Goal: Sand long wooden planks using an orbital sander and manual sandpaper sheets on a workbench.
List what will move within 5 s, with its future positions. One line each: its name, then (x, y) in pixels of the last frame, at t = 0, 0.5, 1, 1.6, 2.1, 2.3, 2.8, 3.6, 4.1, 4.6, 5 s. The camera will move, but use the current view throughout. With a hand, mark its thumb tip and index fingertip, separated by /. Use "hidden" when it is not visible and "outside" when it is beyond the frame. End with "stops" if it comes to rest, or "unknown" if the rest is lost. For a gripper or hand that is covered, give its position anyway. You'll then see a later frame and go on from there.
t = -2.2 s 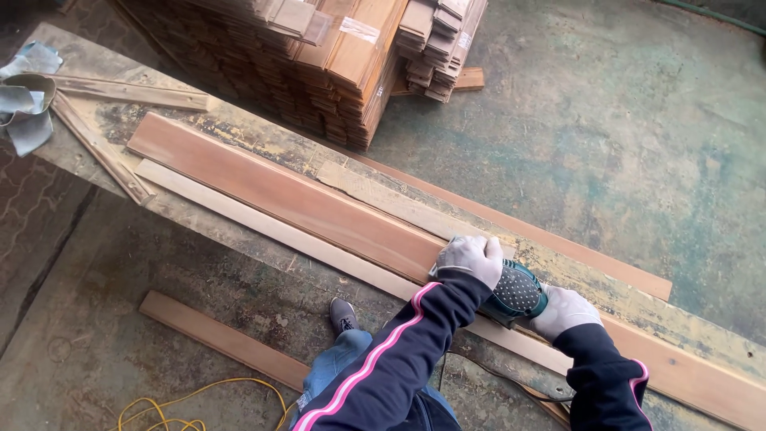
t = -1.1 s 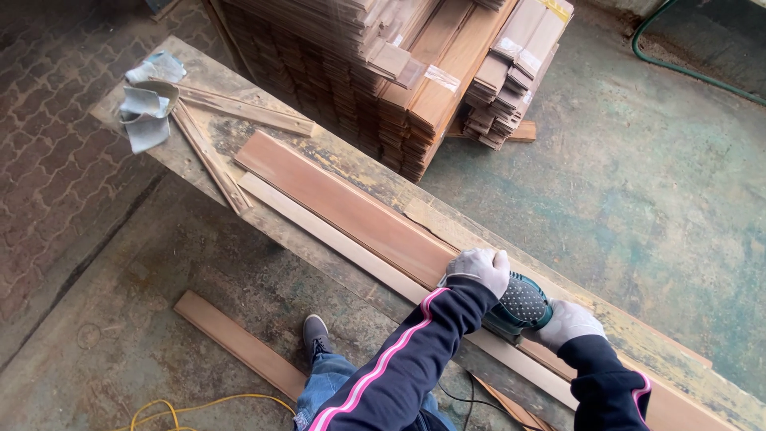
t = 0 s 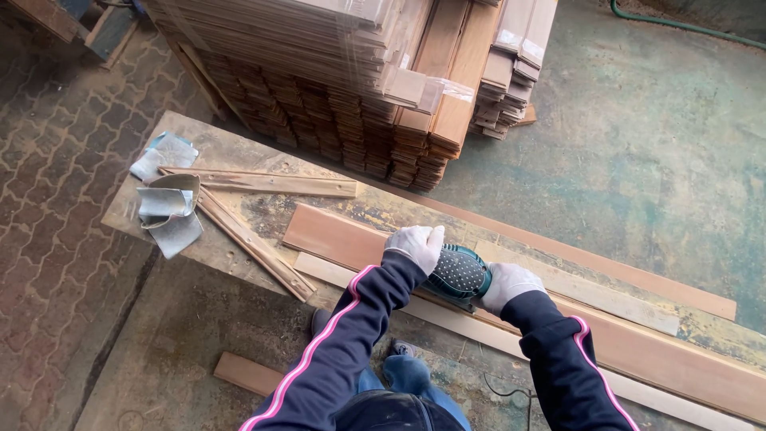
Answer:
teal electric orbital sander: (456, 273) (379, 240) (303, 213) (348, 225) (322, 218) (316, 216) (309, 216) (392, 252) (395, 266) (356, 253) (333, 246)
left hand: (440, 228)/(434, 242) (365, 197)/(357, 214) (291, 170)/(290, 191) (335, 178)/(333, 196) (307, 175)/(307, 192) (300, 172)/(298, 192) (292, 171)/(292, 189) (377, 203)/(372, 221) (383, 217)/(377, 235) (344, 207)/(338, 226) (321, 201)/(319, 222)
right hand: (473, 303)/(487, 289) (392, 262)/(398, 254) (325, 235)/(332, 225) (363, 253)/(373, 238) (342, 243)/(350, 232) (335, 240)/(344, 231) (326, 241)/(332, 223) (404, 276)/(414, 266) (409, 286)/(414, 273) (372, 276)/(381, 270) (350, 270)/(360, 263)

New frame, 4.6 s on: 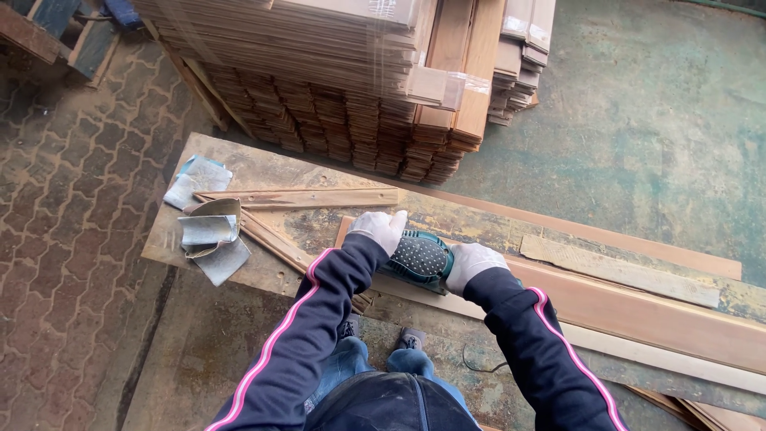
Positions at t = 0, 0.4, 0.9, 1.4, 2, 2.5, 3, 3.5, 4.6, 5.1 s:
teal electric orbital sander: (420, 256) (397, 252) (382, 247) (359, 239) (383, 242) (457, 259) (444, 247) (387, 225) (391, 225) (433, 235)
left hand: (402, 211)/(391, 230) (379, 207)/(372, 228) (363, 202)/(357, 221) (338, 197)/(333, 213) (359, 198)/(356, 219) (431, 214)/(425, 231) (428, 206)/(420, 218) (367, 185)/(364, 197) (368, 185)/(368, 196) (415, 193)/(412, 204)
right hand: (445, 279)/(450, 272) (423, 275)/(429, 267) (413, 270)/(417, 261) (393, 269)/(396, 255) (413, 261)/(413, 250) (475, 275)/(480, 264) (455, 273)/(468, 255) (404, 252)/(416, 237) (406, 253)/(419, 238) (443, 262)/(455, 247)

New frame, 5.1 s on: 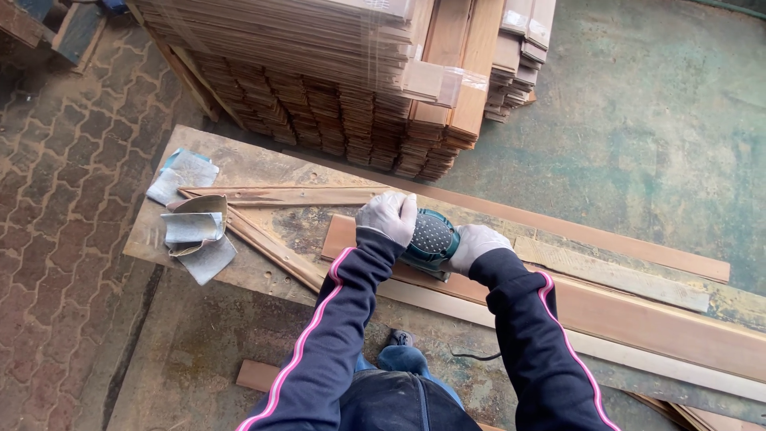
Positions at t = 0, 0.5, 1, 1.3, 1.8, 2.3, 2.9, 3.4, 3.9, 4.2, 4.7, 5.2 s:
teal electric orbital sander: (429, 239) (460, 261) (403, 248) (378, 241) (355, 234) (378, 238) (347, 233) (419, 248) (449, 261) (417, 244) (363, 224) (344, 222)
left hand: (412, 197)/(409, 207) (442, 222)/(435, 232) (381, 210)/(379, 221) (355, 204)/(353, 216) (327, 198)/(329, 208) (353, 201)/(354, 211) (320, 197)/(325, 208) (397, 210)/(394, 221) (428, 221)/(423, 230) (394, 203)/(392, 217) (341, 185)/(341, 196) (327, 172)/(327, 196)
right hand: (437, 267)/(450, 252) (468, 290)/(484, 275) (417, 272)/(430, 258) (397, 266)/(406, 249) (377, 255)/(380, 241) (401, 261)/(409, 247) (374, 257)/(381, 247) (429, 277)/(443, 259) (458, 286)/(473, 271) (427, 272)/(439, 254) (378, 252)/(393, 237) (380, 250)/(385, 244)

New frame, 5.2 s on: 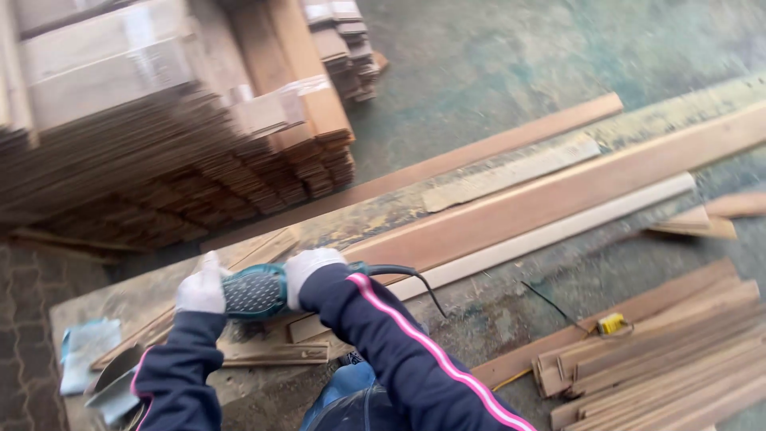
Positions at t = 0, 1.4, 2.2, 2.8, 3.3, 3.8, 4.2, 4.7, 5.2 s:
teal electric orbital sander: (255, 292) (446, 228) (551, 169) (573, 165) (550, 171) (528, 180) (508, 185) (477, 192) (437, 205)
left hand: (211, 258)/(231, 276) (400, 199)/(400, 209) (512, 141)/(506, 158) (540, 141)/(535, 155) (515, 147)/(511, 162) (491, 155)/(487, 168) (467, 157)/(463, 177) (434, 168)/(433, 186) (388, 181)/(391, 198)
right hand: (297, 297)/(300, 287) (472, 242)/(469, 219) (574, 180)/(572, 169) (596, 177)/(591, 166) (576, 183)/(567, 170) (558, 188)/(547, 173) (534, 194)/(523, 180) (504, 204)/(492, 186) (467, 215)/(460, 198)

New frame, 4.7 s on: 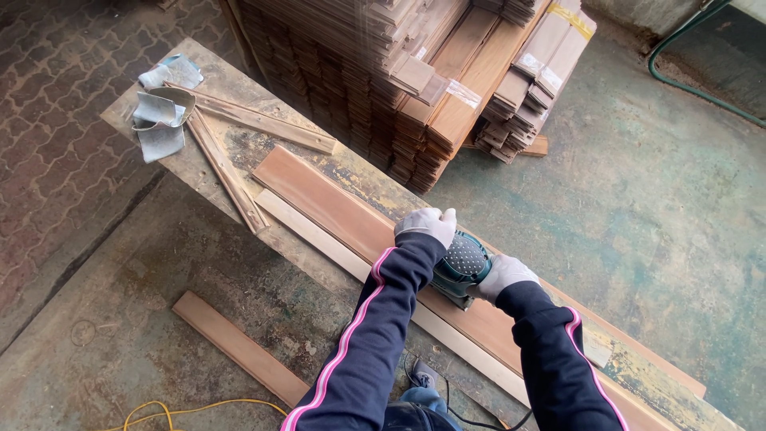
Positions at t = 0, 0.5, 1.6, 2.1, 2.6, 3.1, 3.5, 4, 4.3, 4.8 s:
teal electric orbital sander: (461, 262) (423, 234) (334, 178) (328, 186) (359, 215) (405, 252) (446, 283) (496, 317) (504, 321) (480, 310)
left hand: (449, 208)/(439, 223) (409, 180)/(403, 197) (320, 126)/(319, 148) (311, 136)/(314, 155) (344, 164)/(345, 181) (392, 200)/(389, 215) (433, 231)/(426, 243) (485, 262)/(476, 274) (493, 267)/(483, 277) (466, 258)/(460, 272)
right hand: (469, 293)/(480, 276) (432, 264)/(446, 252) (341, 202)/(361, 196) (335, 212)/(354, 201) (368, 243)/(385, 229) (414, 282)/(432, 269) (454, 313)/(471, 300) (501, 346)/(517, 330) (508, 351)/(524, 336) (485, 340)/(494, 316)

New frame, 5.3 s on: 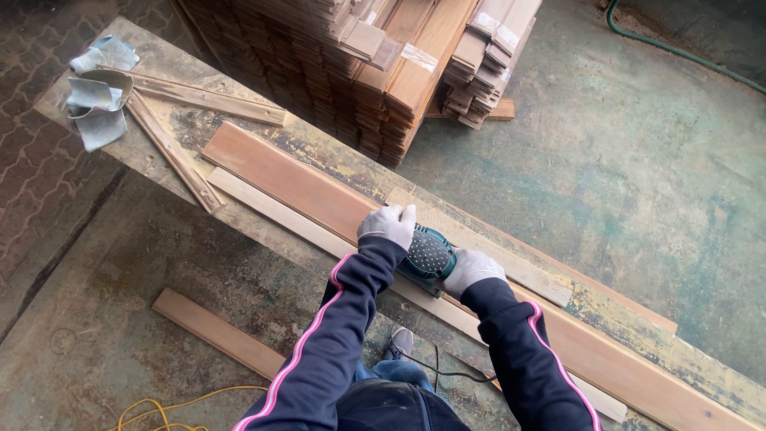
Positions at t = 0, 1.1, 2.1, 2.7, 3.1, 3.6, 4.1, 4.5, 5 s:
teal electric orbital sander: (426, 255) (526, 301) (461, 267) (427, 254) (465, 279) (485, 288) (473, 276) (469, 272) (466, 271)
left hand: (411, 205)/(405, 219) (515, 250)/(503, 264) (450, 216)/(443, 231) (412, 206)/(407, 219) (448, 229)/(441, 244) (473, 238)/(463, 251) (472, 224)/(460, 237) (467, 221)/(457, 233) (462, 220)/(454, 232)
right hand: (435, 284)/(445, 261) (528, 328)/(543, 317) (467, 291)/(482, 277) (439, 280)/(450, 265) (471, 306)/(484, 288) (488, 314)/(509, 306) (473, 302)/(494, 293) stops

